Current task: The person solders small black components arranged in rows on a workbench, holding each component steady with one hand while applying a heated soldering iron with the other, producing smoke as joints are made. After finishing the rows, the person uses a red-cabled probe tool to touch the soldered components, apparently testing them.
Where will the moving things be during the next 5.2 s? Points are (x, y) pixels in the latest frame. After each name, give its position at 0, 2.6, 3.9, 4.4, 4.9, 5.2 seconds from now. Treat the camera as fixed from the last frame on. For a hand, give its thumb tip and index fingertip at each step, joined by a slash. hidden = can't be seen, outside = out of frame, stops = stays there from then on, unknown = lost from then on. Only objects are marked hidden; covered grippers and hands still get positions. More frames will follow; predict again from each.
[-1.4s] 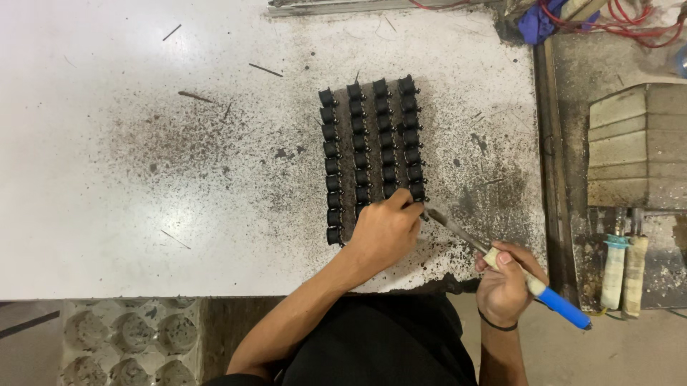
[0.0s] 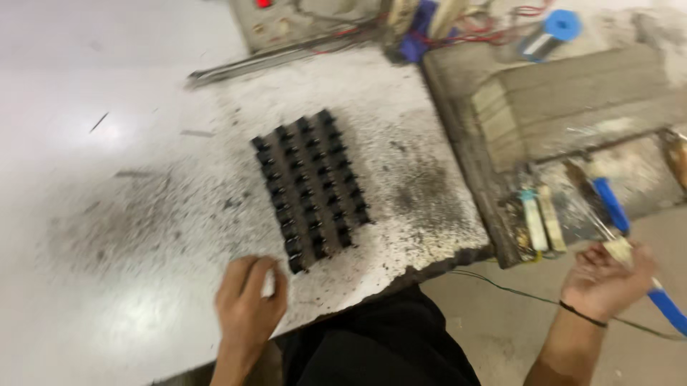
soldering iron with blue taped handle: (625, 256) (575, 198) stops
white test probe with red cable: hidden outside (463, 223) (414, 196) (409, 197) (405, 195)
left hand: (274, 264)/(271, 262) (314, 268)/(316, 267) (241, 290)/(248, 283) (206, 303)/(206, 300) stops
right hand: (650, 248)/(621, 240) (669, 43)/(663, 4) (461, 232)/(455, 214) (403, 210)/(400, 201) (396, 208)/(395, 199) (391, 206)/(389, 197)

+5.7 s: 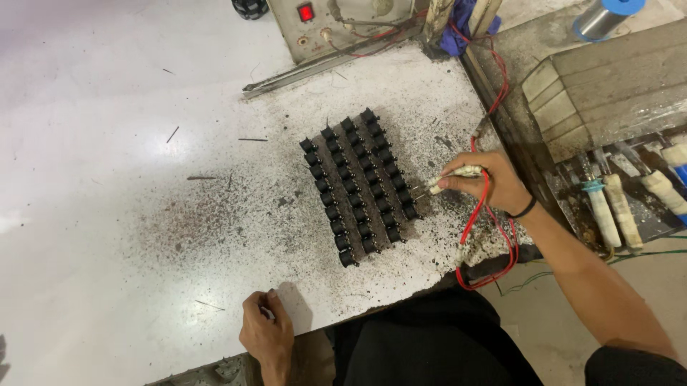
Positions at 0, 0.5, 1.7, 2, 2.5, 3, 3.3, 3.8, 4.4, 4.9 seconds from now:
white test probe with red cable: (454, 175) (452, 172) (435, 146) (432, 147) (427, 131) (427, 115) (418, 117) (412, 104) (413, 94) (416, 99)
right hand: (443, 188)/(440, 177) (440, 185)/(437, 175) (420, 156)/(417, 146) (415, 157)/(412, 148) (411, 141)/(409, 131) (412, 126)/(412, 116) (399, 127)/(398, 118) (394, 112)/(392, 102) (395, 106)/(395, 97) (398, 109)/(398, 100)

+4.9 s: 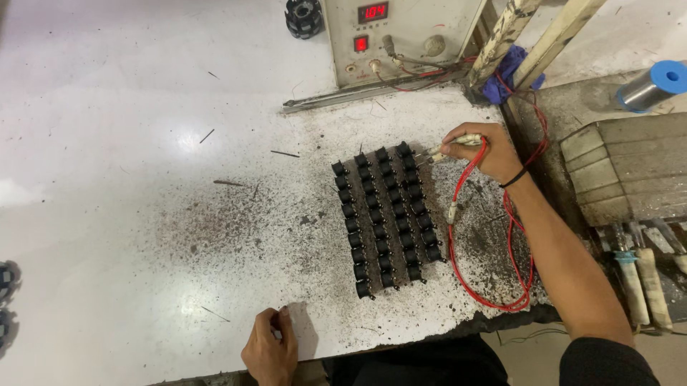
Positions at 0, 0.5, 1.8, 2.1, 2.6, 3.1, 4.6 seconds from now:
white test probe with red cable: (455, 143) (450, 145) (445, 129) (424, 134) (427, 146) (422, 150) (439, 195)
right hand: (435, 149)/(436, 140) (430, 152)/(430, 143) (426, 137)/(425, 129) (404, 141)/(405, 132) (411, 152)/(412, 143) (408, 158)/(409, 150) (429, 203)/(428, 194)

